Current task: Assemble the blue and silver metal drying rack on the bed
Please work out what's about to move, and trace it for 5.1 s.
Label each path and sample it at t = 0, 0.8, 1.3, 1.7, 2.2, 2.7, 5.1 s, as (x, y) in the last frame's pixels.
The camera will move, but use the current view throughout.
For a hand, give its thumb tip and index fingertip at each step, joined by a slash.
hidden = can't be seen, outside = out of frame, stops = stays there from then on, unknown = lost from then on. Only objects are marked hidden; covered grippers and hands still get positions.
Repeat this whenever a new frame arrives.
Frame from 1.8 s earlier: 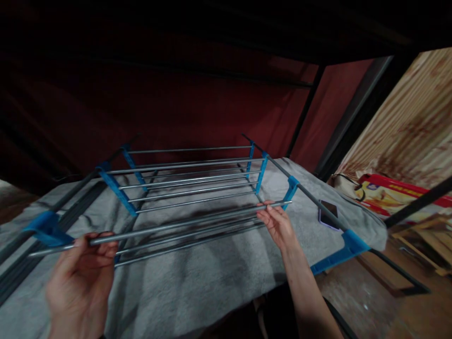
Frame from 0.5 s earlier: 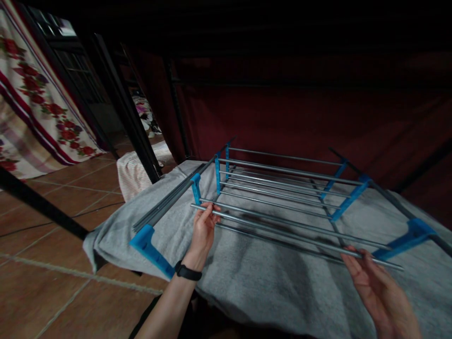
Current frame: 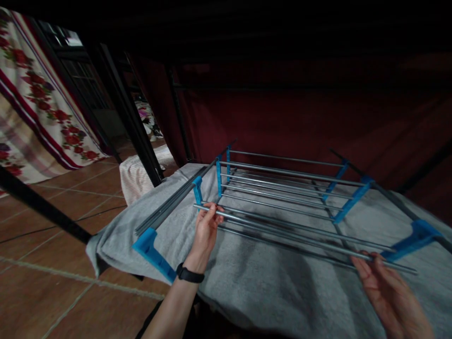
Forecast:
silver metal rod: (277, 232) (283, 222) (281, 220) (282, 220) (283, 218) (284, 217) (275, 206)
left hand: (217, 206)/(215, 207) (221, 193)/(218, 196) (219, 190)/(217, 192) (220, 190)/(217, 192) (219, 190)/(217, 191) (219, 189)/(215, 190) (224, 187)/(212, 184)
right hand: (371, 259)/(373, 261) (372, 254)/(379, 260) (367, 253)/(375, 257) (369, 253)/(379, 260) (372, 252)/(381, 257) (374, 248)/(381, 250) (394, 231)/(382, 231)

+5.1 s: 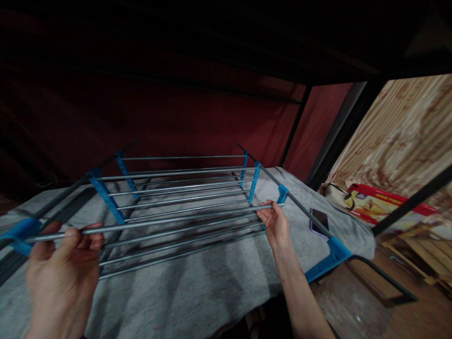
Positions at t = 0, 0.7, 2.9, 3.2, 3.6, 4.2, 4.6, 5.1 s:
silver metal rod: (184, 218) (180, 219) (198, 213) (195, 212) (194, 208) stops
blue and silver drying rack: (189, 205) (189, 205) (206, 195) stops
left hand: (97, 224)/(69, 227) (153, 237)/(160, 241) (275, 202)/(273, 202) (274, 199)/(268, 202) stops

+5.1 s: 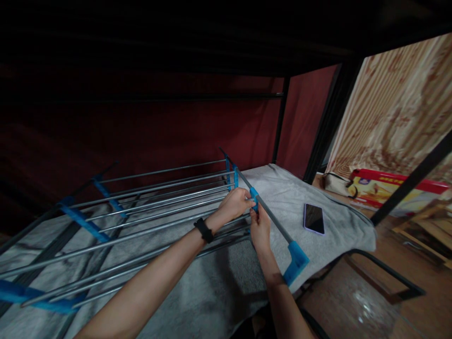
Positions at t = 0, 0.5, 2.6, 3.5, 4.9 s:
silver metal rod: (177, 223) (177, 223) (164, 228) (150, 242) (150, 242)
blue and silver drying rack: (179, 209) (179, 209) (174, 216) (168, 226) (146, 233)
left hand: (253, 203)/(250, 207) (255, 203)/(249, 206) (248, 208)/(243, 209) (46, 316)/(49, 316) outside/(43, 292)
right hand: (252, 210)/(249, 202) (252, 211)/(248, 203) (251, 215)/(261, 196) (196, 256)/(183, 247) (128, 275)/(125, 267)

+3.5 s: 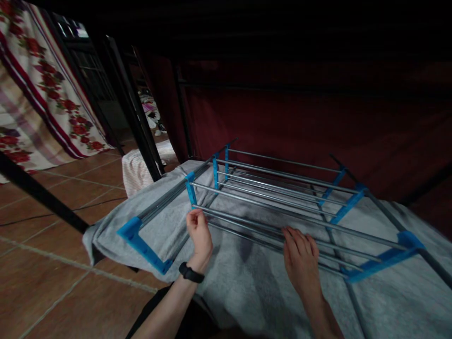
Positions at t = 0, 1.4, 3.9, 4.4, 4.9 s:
blue and silver drying rack: (272, 204) (259, 200) stops
left hand: (202, 213)/(201, 214) (184, 187)/(198, 199) (190, 188)/(201, 196) (188, 183)/(201, 189) unknown
right hand: (289, 247)/(281, 230) (237, 221)/(235, 214) (203, 205)/(200, 199) (213, 209)/(204, 199) (209, 199)/(196, 189)

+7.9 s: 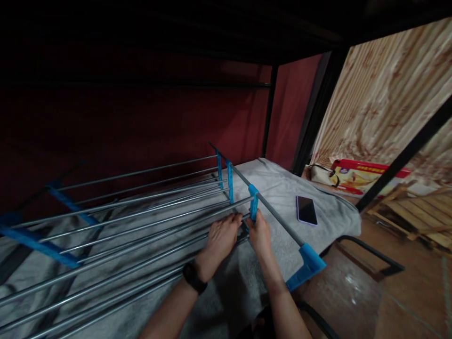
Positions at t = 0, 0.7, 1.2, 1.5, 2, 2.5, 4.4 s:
left hand: (237, 224)/(242, 217) (238, 223)/(243, 215) (237, 221)/(245, 212) (239, 221)/(247, 212) (240, 221)/(248, 212) (240, 221)/(247, 212) (236, 252)/(243, 241)
right hand: (249, 220)/(248, 214) (249, 219)/(252, 207) (247, 218)/(248, 208) (248, 219)/(248, 210) (248, 219)/(248, 212) (249, 219)/(248, 212) (254, 232)/(251, 224)

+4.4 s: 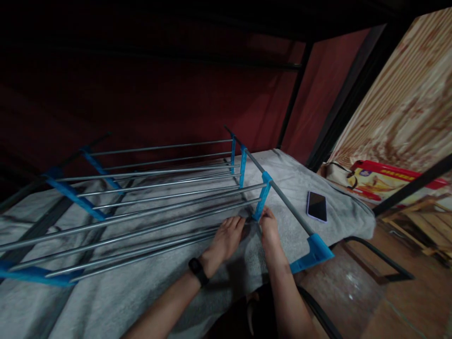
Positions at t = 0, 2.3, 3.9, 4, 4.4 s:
right hand: (261, 218)/(258, 210) (257, 228)/(254, 214) (258, 227)/(254, 215) (258, 227)/(254, 215) (254, 224)/(256, 217)

